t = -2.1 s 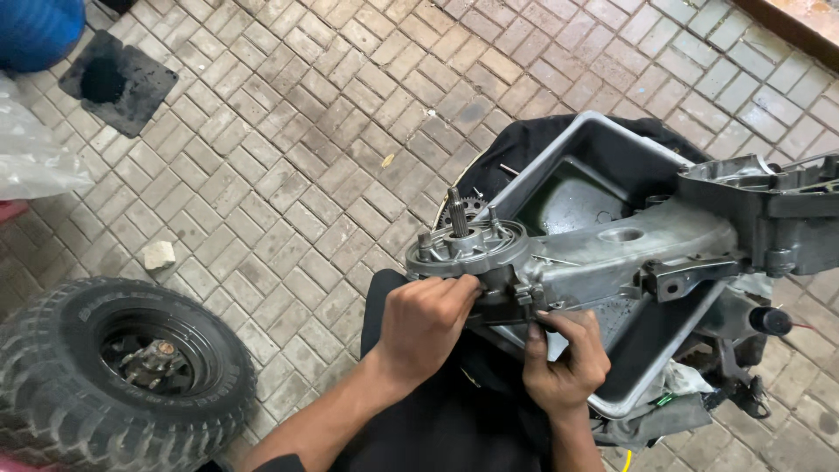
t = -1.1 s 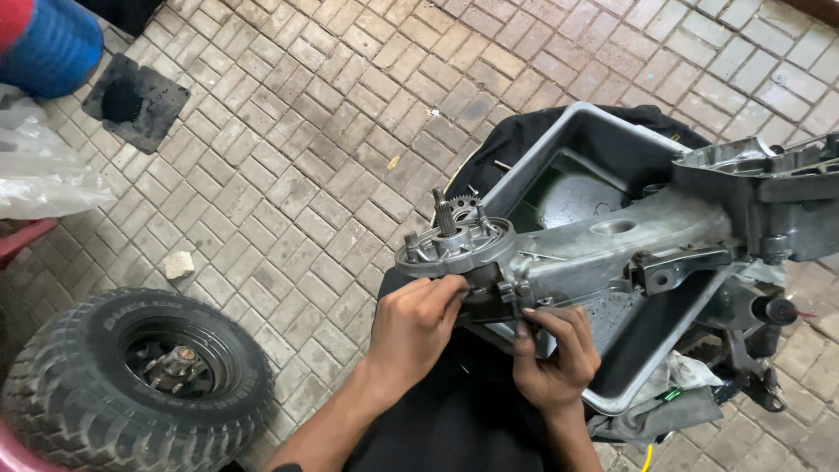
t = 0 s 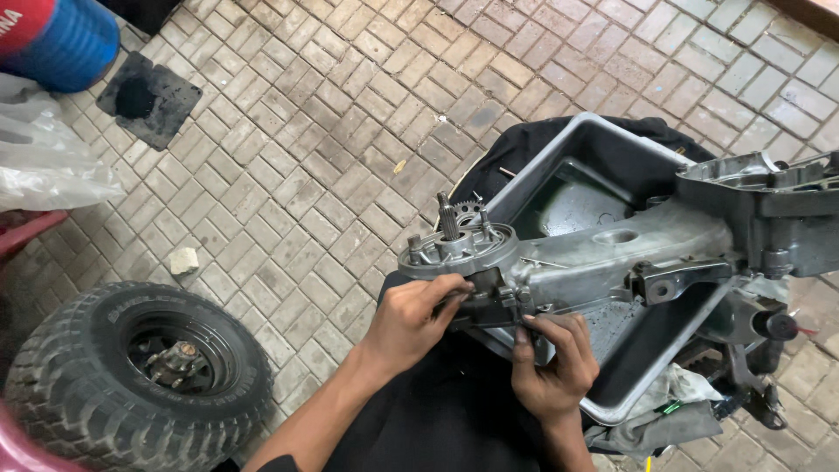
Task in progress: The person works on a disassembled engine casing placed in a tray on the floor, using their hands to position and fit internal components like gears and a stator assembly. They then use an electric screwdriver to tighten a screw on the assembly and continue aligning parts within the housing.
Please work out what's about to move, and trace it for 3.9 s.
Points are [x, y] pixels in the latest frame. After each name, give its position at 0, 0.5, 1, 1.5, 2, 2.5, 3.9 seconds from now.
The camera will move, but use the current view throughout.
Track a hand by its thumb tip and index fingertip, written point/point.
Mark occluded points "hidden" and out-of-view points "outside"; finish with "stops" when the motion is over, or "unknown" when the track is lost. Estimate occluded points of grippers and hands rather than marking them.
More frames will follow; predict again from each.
gray metal engine casing: [621, 256] [620, 255] [621, 256] [622, 254] [621, 254] [621, 255] [601, 263]
small dark abrasive pad: [461, 292] [455, 293] [448, 301] [451, 297] [452, 297] [452, 295] [442, 305]
left hand: [465, 297]/[466, 283] [465, 293]/[450, 303] [457, 300]/[448, 297] [463, 294]/[447, 300] [458, 299]/[453, 285] [468, 292]/[450, 298] [460, 306]/[439, 304]

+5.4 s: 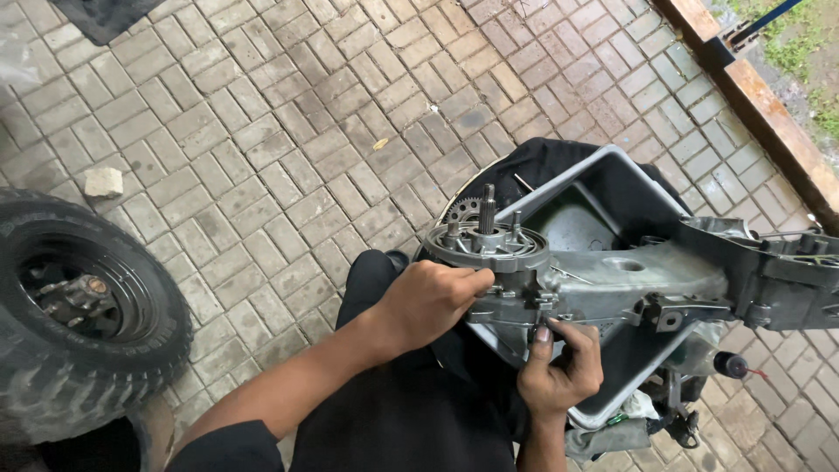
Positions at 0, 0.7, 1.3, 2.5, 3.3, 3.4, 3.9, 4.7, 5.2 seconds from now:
small dark abrasive pad: [493, 287] [518, 286] [523, 281] [516, 282] [529, 279] [528, 279] [528, 281] [509, 292] [532, 290]
left hand: [471, 285]/[468, 293] [483, 290]/[495, 292] [485, 291]/[504, 288] [500, 296]/[502, 291] [492, 291]/[504, 295] [505, 292]/[514, 298] [504, 291]/[508, 291] [518, 291]/[514, 284] [519, 281]/[521, 296]

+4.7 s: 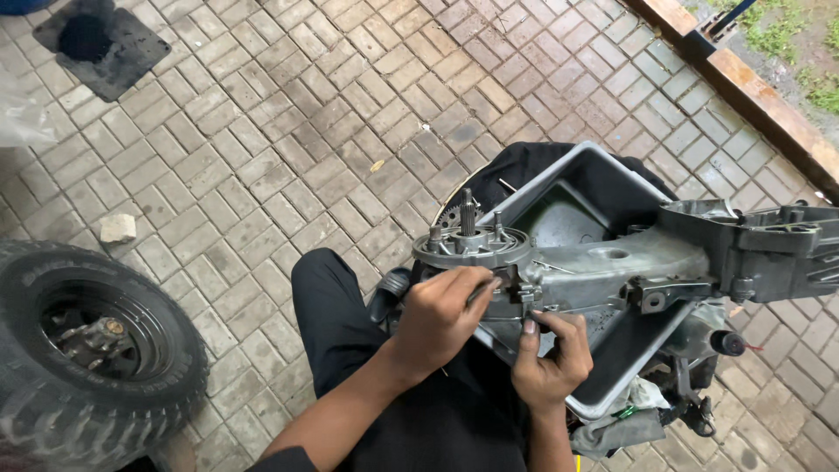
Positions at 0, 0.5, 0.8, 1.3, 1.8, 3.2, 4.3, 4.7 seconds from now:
small dark abrasive pad: [488, 286] [512, 283] [511, 280] hidden hidden hidden hidden [504, 277]
left hand: [496, 284]/[491, 277] [499, 275]/[501, 289] [504, 278]/[501, 287] [492, 281]/[506, 287] [503, 274]/[506, 285] [496, 277]/[501, 287] [499, 263]/[504, 278] [495, 284]/[486, 291]

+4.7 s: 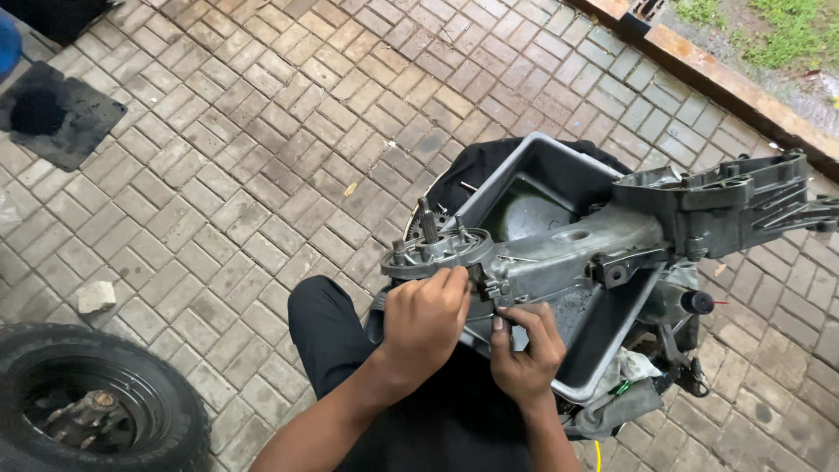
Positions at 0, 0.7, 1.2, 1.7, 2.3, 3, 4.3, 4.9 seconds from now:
small dark abrasive pad: [471, 277] [425, 299] [420, 305] [408, 310] [426, 317] [436, 316] [438, 320] [378, 299]
left hand: [465, 286]/[455, 293] [416, 303]/[425, 293] [423, 302]/[425, 293] [422, 306]/[419, 300] [430, 328]/[434, 317] [434, 317]/[438, 312] [434, 319]/[438, 311] [378, 301]/[379, 296]

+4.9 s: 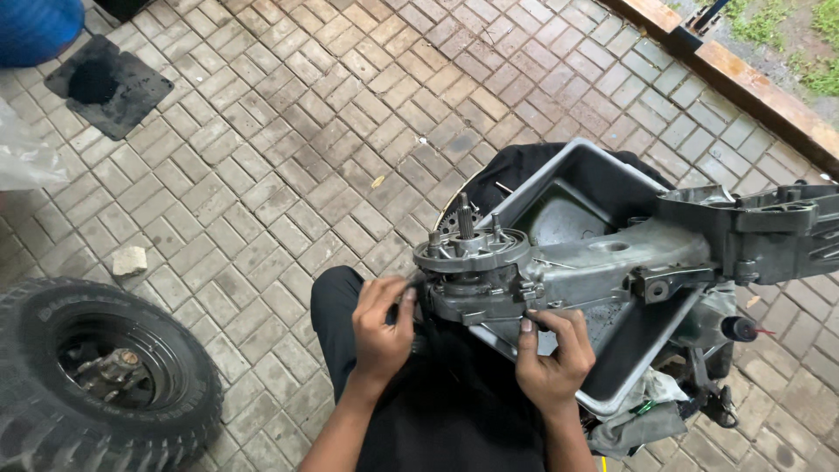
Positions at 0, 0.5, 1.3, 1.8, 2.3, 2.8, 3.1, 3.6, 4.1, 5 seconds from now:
small dark abrasive pad: [410, 287] [426, 308] [416, 318] [425, 285] [425, 284] [411, 282] [425, 270] [416, 276] [433, 276] [488, 269]
left hand: [410, 289]/[411, 284] [431, 309]/[437, 305] [423, 304]/[425, 308] [421, 291]/[432, 280] [419, 294]/[434, 285] [411, 284]/[413, 274] [426, 273]/[427, 257] [419, 277]/[420, 263] [438, 279]/[437, 261] [482, 271]/[497, 256]

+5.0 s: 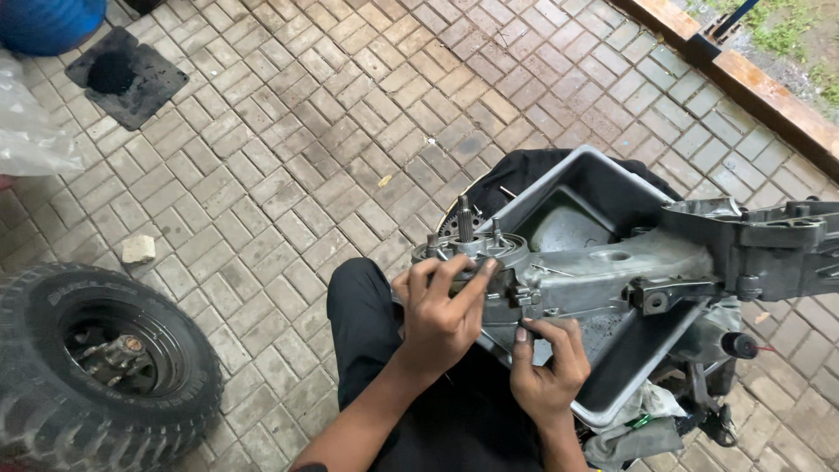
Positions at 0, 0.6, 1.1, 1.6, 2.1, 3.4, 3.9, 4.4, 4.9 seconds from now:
gray metal engine casing: [620, 274] [627, 271] [633, 269] [632, 269] [632, 267] [636, 264] [653, 259] [648, 242] [633, 236]
small dark abrasive pad: [485, 275] [494, 280] [489, 256] [490, 255] [497, 270] [503, 252] [524, 249] [563, 239] [534, 241]
left hand: [479, 277]/[495, 263] [472, 283]/[494, 277] [483, 260]/[493, 254] [485, 255]/[493, 250] [490, 273]/[496, 266] [494, 250]/[506, 243] [517, 256]/[524, 241] [506, 248]/[500, 246] [504, 243]/[499, 244]
right hand: [527, 329]/[526, 323] [527, 331]/[527, 324] [527, 329]/[528, 324] [527, 327]/[528, 324] [527, 325]/[529, 320] [561, 322]/[562, 313] [526, 260]/[534, 260] [551, 252]/[563, 235] [537, 239]/[530, 240]

